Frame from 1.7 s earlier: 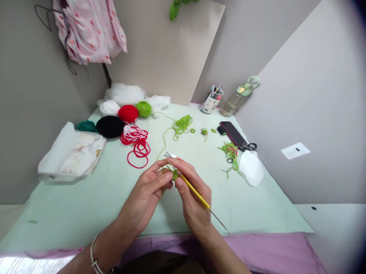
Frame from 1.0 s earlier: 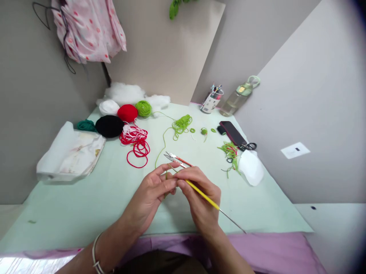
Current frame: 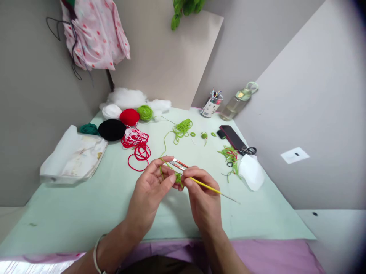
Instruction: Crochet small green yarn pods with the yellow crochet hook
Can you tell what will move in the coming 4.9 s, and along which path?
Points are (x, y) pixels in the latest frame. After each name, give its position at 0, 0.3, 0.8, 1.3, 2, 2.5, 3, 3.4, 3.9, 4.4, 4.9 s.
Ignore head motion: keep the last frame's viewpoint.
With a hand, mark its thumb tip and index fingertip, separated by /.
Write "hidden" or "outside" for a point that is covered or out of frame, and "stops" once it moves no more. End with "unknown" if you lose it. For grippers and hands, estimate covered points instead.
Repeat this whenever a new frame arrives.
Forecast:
yellow crochet hook: (206, 186) (206, 180) (211, 176) (207, 214) (211, 202) (212, 186) (218, 189) (214, 185) (199, 220) (215, 188) (223, 189)
small green crochet piece with working yarn: (178, 179) (177, 182) (175, 184) (179, 180) (177, 179) (181, 183) (175, 176) (182, 184) (179, 179) (184, 186) (176, 179)
left hand: (177, 172)/(173, 159) (178, 175)/(177, 162) (175, 175)/(177, 164) (181, 178)/(176, 163) (179, 175)/(180, 162) (183, 180)/(181, 163) (177, 172)/(181, 160) (184, 179)/(185, 165) (182, 176)/(180, 160) (186, 181)/(184, 165) (178, 173)/(180, 165)
right hand: (185, 180)/(183, 177) (192, 177)/(185, 177) (200, 175)/(188, 178) (186, 193)/(179, 186) (192, 188)/(183, 182) (192, 182)/(184, 178) (199, 181)/(193, 175) (199, 181)/(191, 179) (187, 193)/(178, 185) (195, 182)/(186, 178) (204, 182)/(196, 177)

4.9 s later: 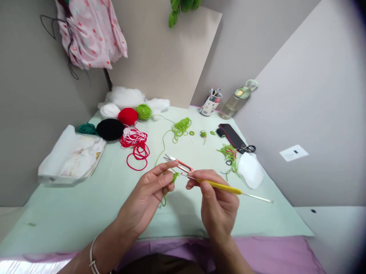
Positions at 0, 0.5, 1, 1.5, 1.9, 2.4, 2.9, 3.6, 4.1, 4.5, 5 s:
yellow crochet hook: (220, 186) (215, 176) (215, 203) (210, 193) (218, 181) (215, 185) (193, 218) (193, 214) (214, 181) (199, 216) (213, 187)
small green crochet piece with working yarn: (174, 177) (178, 184) (174, 178) (180, 182) (176, 180) (181, 184) (177, 178) (172, 177) (182, 184) (177, 179) (182, 183)
left hand: (176, 172)/(178, 164) (178, 177)/(181, 165) (176, 173)/(178, 161) (181, 176)/(178, 161) (179, 175)/(177, 161) (181, 177)/(179, 159) (181, 176)/(176, 158) (182, 175)/(181, 163) (183, 181)/(185, 168) (179, 175)/(179, 161) (184, 178)/(183, 163)
right hand: (202, 180)/(194, 176) (201, 177)/(190, 177) (192, 190)/(184, 181) (189, 184)/(181, 179) (203, 179)/(194, 175) (198, 180)/(189, 177) (182, 195)/(174, 186) (183, 189)/(178, 181) (196, 178)/(187, 176) (183, 193)/(175, 183) (193, 181)/(184, 177)

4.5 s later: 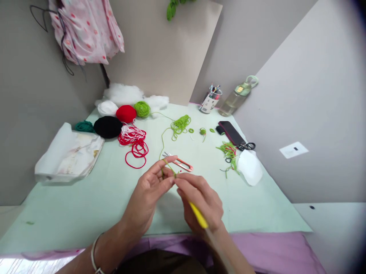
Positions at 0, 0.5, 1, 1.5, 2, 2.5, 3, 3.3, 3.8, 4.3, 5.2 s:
yellow crochet hook: (197, 214) (212, 184) (216, 177) (206, 219) (217, 188) (203, 202) (215, 176) (210, 212) (215, 185) (219, 175) (216, 179)
small green crochet piece with working yarn: (175, 177) (180, 181) (175, 179) (174, 177) (173, 177) (176, 178) (182, 182) (178, 180) (182, 181) (177, 178) (180, 181)
left hand: (177, 173)/(177, 159) (182, 176)/(181, 160) (178, 172)/(179, 160) (175, 172)/(174, 158) (175, 171)/(177, 159) (178, 170)/(180, 160) (182, 179)/(183, 163) (180, 176)/(179, 160) (184, 180)/(185, 165) (179, 173)/(180, 161) (179, 175)/(180, 160)
right hand: (182, 190)/(174, 181) (191, 179)/(182, 175) (202, 175)/(192, 174) (186, 193)/(177, 185) (197, 183)/(188, 177) (186, 184)/(181, 175) (200, 174)/(190, 174) (188, 191)/(180, 182) (195, 179)/(184, 176) (206, 175)/(196, 174) (204, 177)/(193, 175)

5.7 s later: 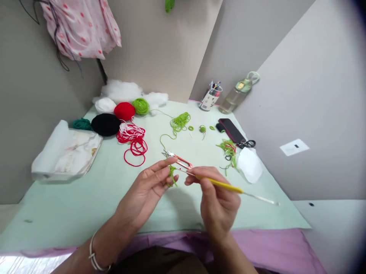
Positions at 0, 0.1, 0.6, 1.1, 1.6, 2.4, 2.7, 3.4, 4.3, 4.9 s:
yellow crochet hook: (221, 184) (219, 176) (212, 178) (211, 173) (221, 188) (222, 186) (222, 200) (215, 204) (221, 188) (222, 198)
small green crochet piece with working yarn: (172, 173) (175, 175) (178, 174) (176, 176) (176, 177) (176, 179) (176, 178) (175, 172) (177, 174) (178, 175)
left hand: (174, 167)/(178, 160) (176, 170)/(178, 160) (179, 172)/(178, 158) (176, 171)/(175, 159) (176, 172)/(174, 160) (175, 173)/(174, 159) (175, 175)/(174, 164) (174, 169)/(172, 158) (178, 173)/(176, 160) (179, 173)/(176, 157)
right hand: (197, 178)/(190, 172) (202, 174)/(193, 171) (195, 172)/(187, 169) (200, 172)/(190, 172) (203, 181)/(192, 176) (204, 182)/(193, 180) (199, 188)/(188, 183) (185, 184)/(181, 181) (199, 180)/(193, 178) (199, 186)/(193, 181)

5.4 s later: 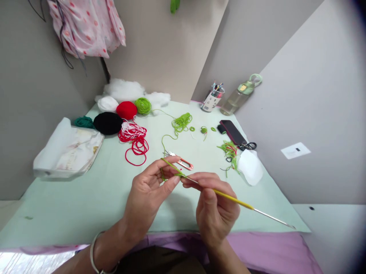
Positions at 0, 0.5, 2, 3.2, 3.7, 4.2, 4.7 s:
yellow crochet hook: (230, 198) (225, 206) (243, 150) (214, 136) (211, 128) (210, 134) (210, 147)
small green crochet piece with working yarn: (180, 175) (180, 176) (192, 136) (185, 136) (182, 140) stops
left hand: (180, 174)/(179, 159) (174, 178)/(183, 169) (196, 128)/(194, 126) (190, 133)/(182, 126) (189, 133)/(191, 130) (185, 134)/(182, 128) (188, 137)/(184, 130)
right hand: (207, 187)/(199, 183) (199, 189)/(191, 186) (214, 144)/(210, 133) (195, 135)/(191, 129) (203, 127)/(197, 134) (193, 134)/(189, 131) (188, 143)/(185, 132)

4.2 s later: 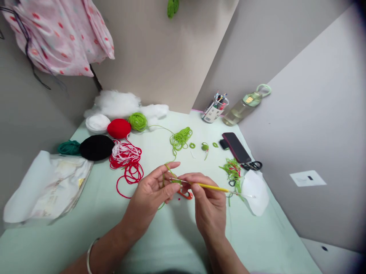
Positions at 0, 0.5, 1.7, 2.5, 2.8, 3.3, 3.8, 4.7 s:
yellow crochet hook: (213, 187) (214, 213) (213, 210) (210, 186) (214, 180) (225, 190) (229, 198) (220, 205)
small green crochet piece with working yarn: (179, 183) (181, 186) (180, 189) (182, 190) (182, 189) (181, 190) (181, 190) (177, 186)
left hand: (183, 181)/(180, 164) (186, 184)/(182, 164) (181, 180)/(183, 167) (184, 187)/(178, 162) (183, 186)/(178, 164) (181, 187)/(179, 169) (179, 189)/(177, 182) (175, 185)/(177, 173)
right hand: (193, 182)/(188, 179) (187, 192)/(182, 188) (190, 191)/(182, 186) (191, 183)/(185, 181) (199, 179)/(192, 180) (204, 187)/(194, 189) (204, 192)/(195, 191) (191, 193)/(182, 193)

